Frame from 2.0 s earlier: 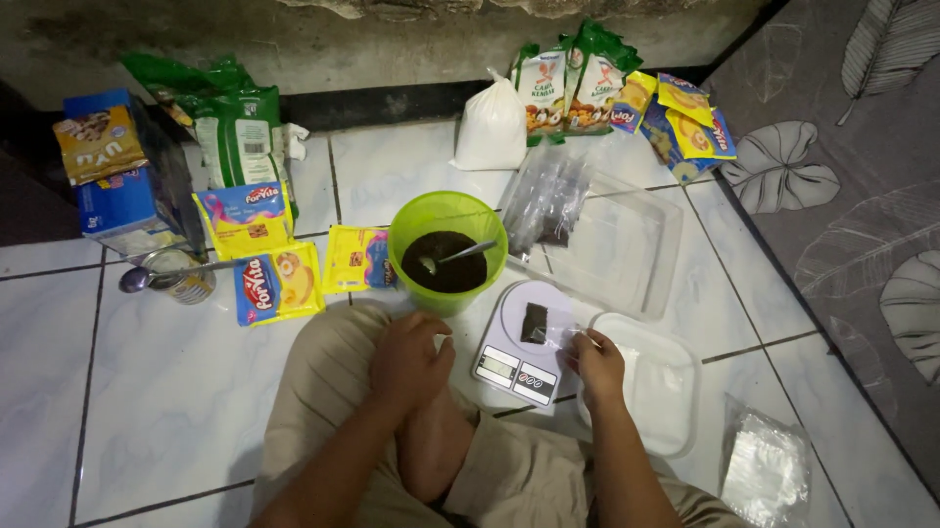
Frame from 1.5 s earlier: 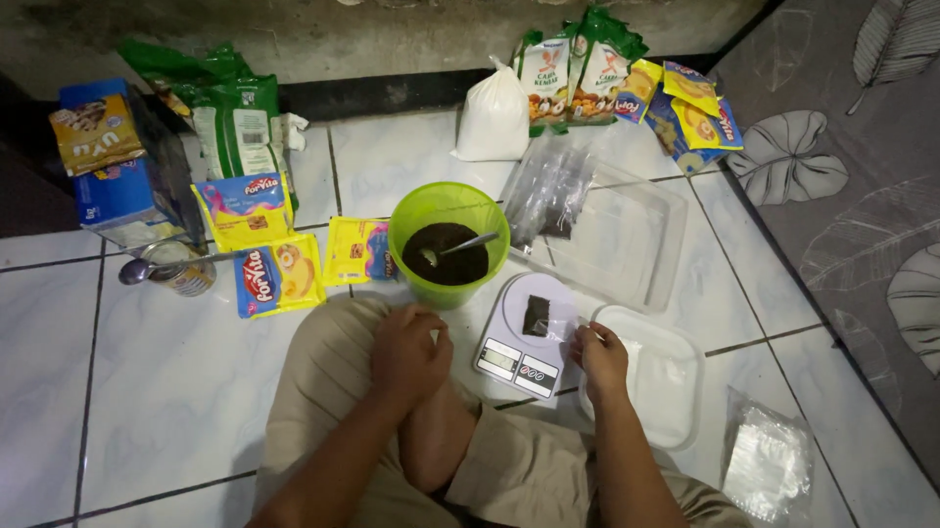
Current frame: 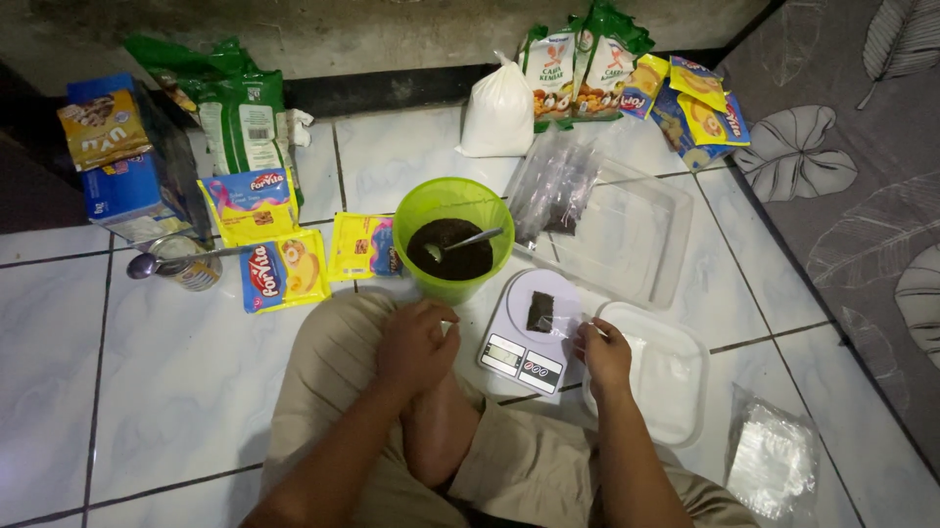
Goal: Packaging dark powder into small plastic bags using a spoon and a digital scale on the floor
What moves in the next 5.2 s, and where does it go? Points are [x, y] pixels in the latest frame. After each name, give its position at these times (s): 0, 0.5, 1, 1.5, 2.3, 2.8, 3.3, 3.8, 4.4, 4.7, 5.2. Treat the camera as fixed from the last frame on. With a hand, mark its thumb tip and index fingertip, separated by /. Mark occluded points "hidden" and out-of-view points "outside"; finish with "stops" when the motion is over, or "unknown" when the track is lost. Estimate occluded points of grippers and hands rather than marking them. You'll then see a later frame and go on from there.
small clear plastic bag of dark powder: [552, 315] [553, 313] [566, 321] [553, 347] [531, 309] [501, 264] [494, 262] [490, 269] stops
left hand: [453, 328]/[456, 323] [453, 327]/[455, 323] [459, 327]/[458, 321] [529, 355]/[529, 352] [513, 318]/[523, 314] [502, 296]/[507, 303] [500, 295]/[507, 301] [508, 301]/[511, 306] stops
right hand: [582, 327]/[593, 322] [579, 329]/[592, 321] [585, 330]/[584, 312] [585, 335]/[591, 316] [543, 275]/[524, 273] [497, 235]/[484, 243] [493, 240]/[480, 235] [479, 246]/[469, 246] stops

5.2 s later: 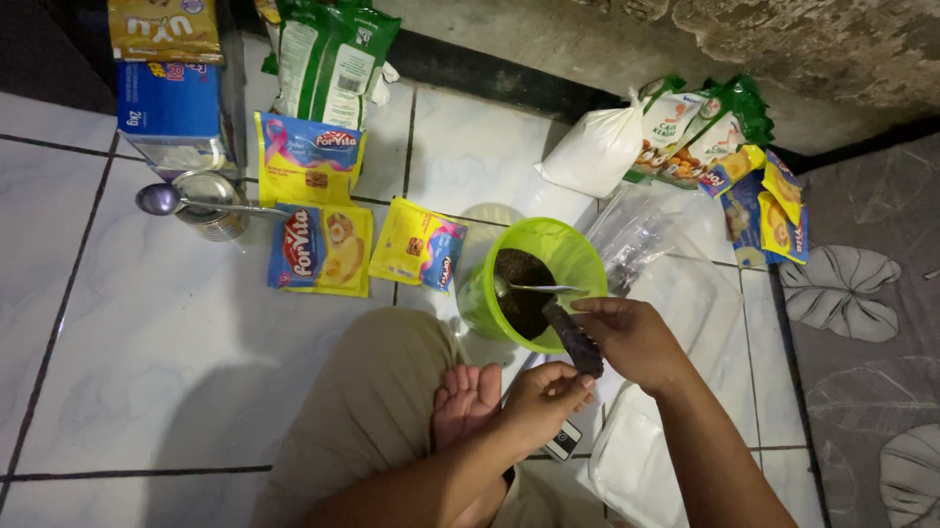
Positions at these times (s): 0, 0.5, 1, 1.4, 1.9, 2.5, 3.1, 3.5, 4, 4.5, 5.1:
small clear plastic bag of dark powder: [574, 340] [573, 340] [573, 339] [572, 338] [590, 338] [598, 375] [590, 348] [570, 328] [595, 356] [613, 400] [619, 379]
left hand: [591, 379]/[589, 387] [590, 379]/[589, 385] [590, 378]/[589, 385] [589, 378]/[588, 386] [577, 371]/[579, 364] [567, 371]/[569, 366] [570, 379]/[565, 379] [562, 364]/[564, 372] [559, 368]/[563, 358] [573, 382]/[583, 374] [580, 436]/[585, 439]
right hand: [583, 317]/[571, 310] [582, 318]/[571, 309] [578, 318]/[572, 309] [581, 317]/[570, 307] [621, 339]/[609, 323] [655, 388]/[661, 367] [586, 308]/[588, 293] [560, 284]/[566, 283] [655, 358]/[656, 351] [668, 408]/[659, 401] [657, 371]/[642, 372]

